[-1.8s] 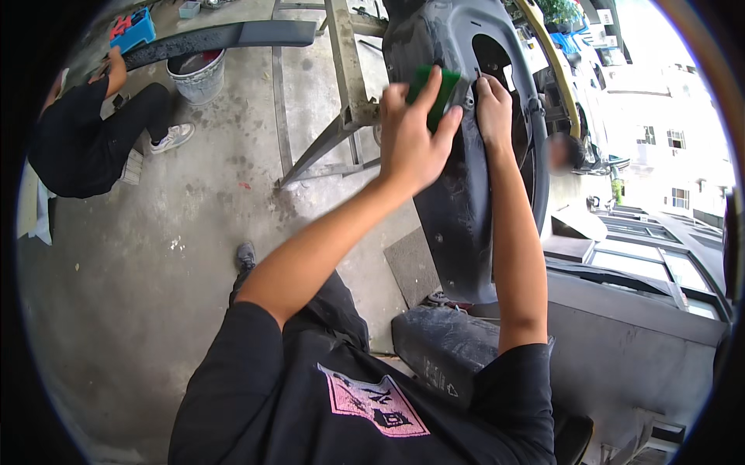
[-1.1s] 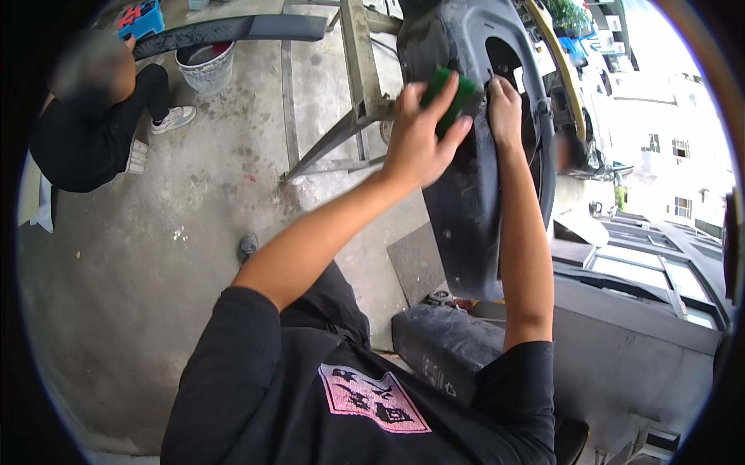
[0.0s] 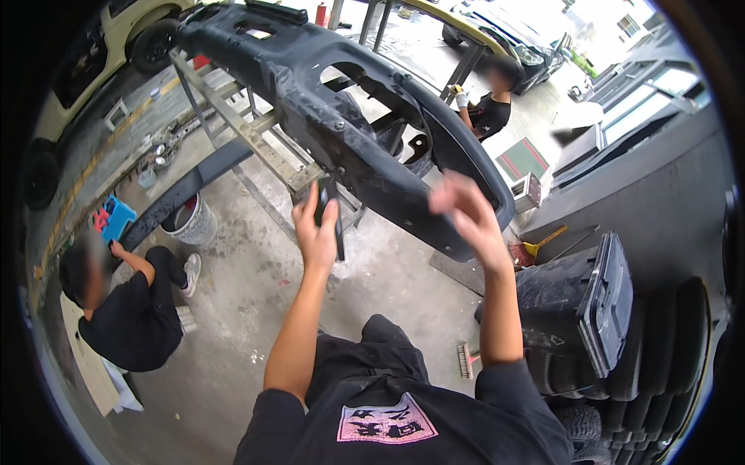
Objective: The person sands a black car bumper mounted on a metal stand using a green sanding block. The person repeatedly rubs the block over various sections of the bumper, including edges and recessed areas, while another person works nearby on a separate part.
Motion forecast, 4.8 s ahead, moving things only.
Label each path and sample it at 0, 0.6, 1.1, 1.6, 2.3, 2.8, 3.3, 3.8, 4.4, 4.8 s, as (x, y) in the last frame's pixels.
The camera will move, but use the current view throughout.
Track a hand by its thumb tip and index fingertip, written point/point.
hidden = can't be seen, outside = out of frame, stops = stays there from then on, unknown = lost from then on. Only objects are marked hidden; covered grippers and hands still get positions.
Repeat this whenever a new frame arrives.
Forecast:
green sanding block: (327, 209) (337, 308) (318, 337) (300, 280) (297, 261) (332, 224) (324, 178) (333, 189) (347, 190) (330, 169)
left hand: (333, 203)/(314, 183) (343, 304)/(323, 287) (323, 336)/(303, 320) (307, 281)/(295, 260) (302, 258)/(289, 238) (342, 223)/(319, 202) (346, 177)/(320, 162) (349, 185)/(324, 168) (355, 179)/(328, 170) (341, 161)/(316, 153)
right hand: (452, 220)/(442, 180) (451, 353)/(448, 343) unknown

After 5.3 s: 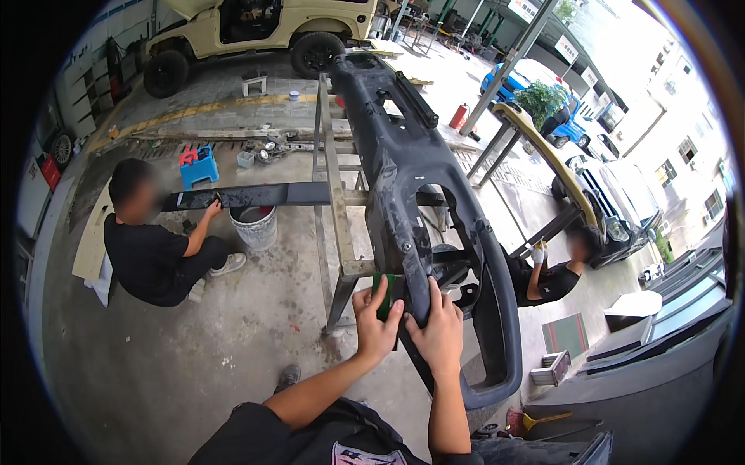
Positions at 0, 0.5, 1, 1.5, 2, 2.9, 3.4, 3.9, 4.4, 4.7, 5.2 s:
green sanding block: (388, 299) (377, 261) (386, 284) (386, 271) (375, 272) (379, 283) (382, 280) (375, 246) (374, 259) (383, 272) (387, 278)
left hand: (400, 304)/(383, 277) (393, 265)/(374, 244) (404, 292)/(384, 267) (399, 271)/(381, 253) (390, 271)/(371, 252) (393, 291)/(377, 267) (398, 286)/(380, 262) (391, 245)/(370, 225) (394, 263)/(376, 239) (401, 275)/(381, 251) (399, 283)/(383, 259)

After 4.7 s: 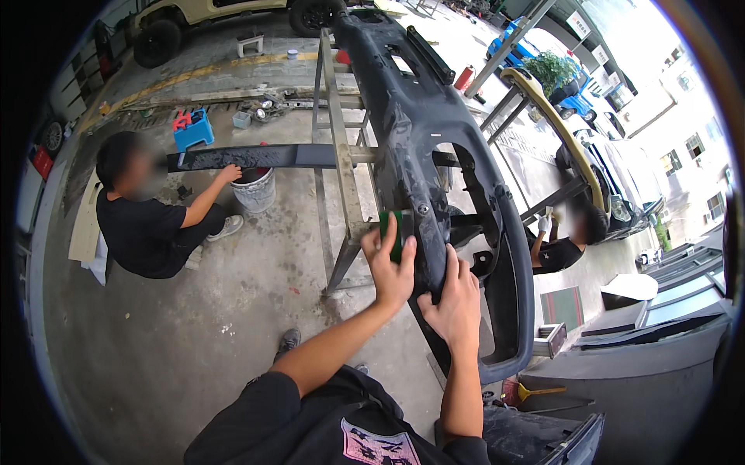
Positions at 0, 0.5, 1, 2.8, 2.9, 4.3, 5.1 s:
green sanding block: (395, 236) (398, 243) (398, 218) (401, 267) (399, 265) (332, 246) (378, 215)
left hand: (413, 240)/(393, 213) (411, 249)/(393, 222) (412, 227)/(393, 202) (407, 256)/(389, 234) (406, 252)/(389, 230) (341, 251)/(336, 224) (368, 237)/(390, 227)
right hand: (430, 294)/(453, 245) (431, 293)/(452, 243) (433, 292)/(455, 246) (430, 284)/(452, 246) (430, 285)/(452, 247) (415, 236)/(454, 219) (433, 236)/(452, 225)

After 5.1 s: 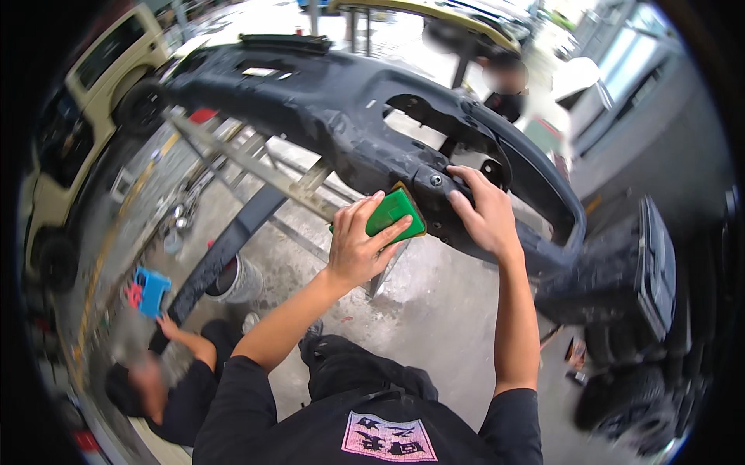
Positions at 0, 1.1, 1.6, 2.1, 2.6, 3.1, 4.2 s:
green sanding block: (390, 219) (388, 196) (414, 203) (411, 210) (399, 203) (398, 201) (381, 182)
left hand: (396, 242)/(413, 220) (381, 207)/(405, 209) (411, 217)/(429, 215) (416, 225)/(432, 224) (409, 222)/(423, 221) (404, 217)/(424, 220) (384, 191)/(402, 195)
right hand: (455, 195)/(457, 170) (480, 191)/(483, 199) (478, 190)/(482, 198) (478, 189)/(480, 199) (474, 189)/(478, 199) (475, 189)/(478, 199) (484, 188)/(485, 196)

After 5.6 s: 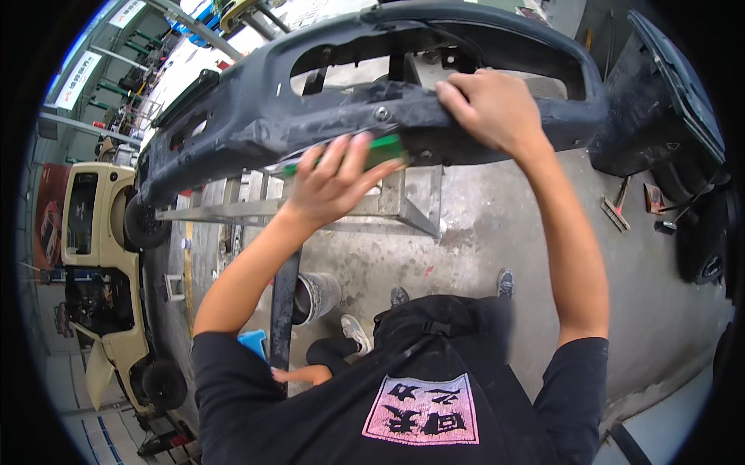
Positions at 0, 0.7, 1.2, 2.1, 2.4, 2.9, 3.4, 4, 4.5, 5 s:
green sanding block: (367, 155) (366, 148) (358, 154) (395, 147) (393, 153) (339, 171) (313, 262) (325, 268) (335, 271) (342, 274)
left hand: (383, 169)/(401, 161) (371, 155)/(399, 151) (381, 162)/(393, 150) (400, 158)/(421, 153) (403, 167)/(416, 155) (360, 190)/(365, 166) (336, 267)/(311, 247) (342, 273)/(321, 253) (351, 277)/(330, 258) (358, 279)/(338, 261)
right hand: (437, 89)/(456, 97) (438, 85)/(457, 93) (440, 86)/(457, 95) (445, 85)/(460, 95) (447, 89)/(462, 98) (449, 87)/(461, 93) (400, 147)/(390, 87) (397, 135)/(387, 87) (405, 132)/(391, 86) (421, 137)/(388, 90)

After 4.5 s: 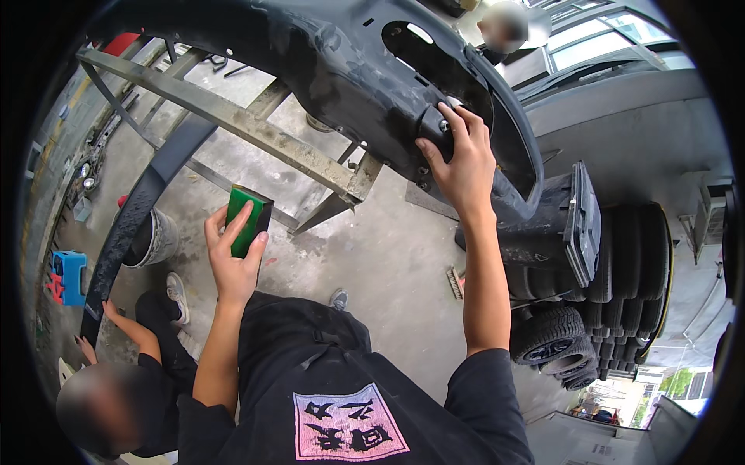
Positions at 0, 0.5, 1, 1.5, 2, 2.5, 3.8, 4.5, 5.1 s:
green sanding block: (247, 222) (251, 229) (258, 232) (259, 230) (228, 212) (204, 239) (431, 184) (414, 148) (407, 142)
left hand: (260, 236)/(250, 205) (264, 242)/(256, 212) (271, 248)/(263, 217) (272, 247)/(263, 217) (245, 218)/(227, 193) (215, 234)/(193, 219) (449, 199)/(430, 167) (439, 159)/(408, 133) (434, 157)/(402, 131)
right hand: (419, 142)/(445, 106) (423, 153)/(442, 107) (434, 159)/(441, 106) (421, 159)/(443, 109) (426, 159)/(439, 109) (419, 160)/(443, 112) (466, 185)/(464, 127) (466, 179)/(457, 127) (465, 180)/(456, 126)

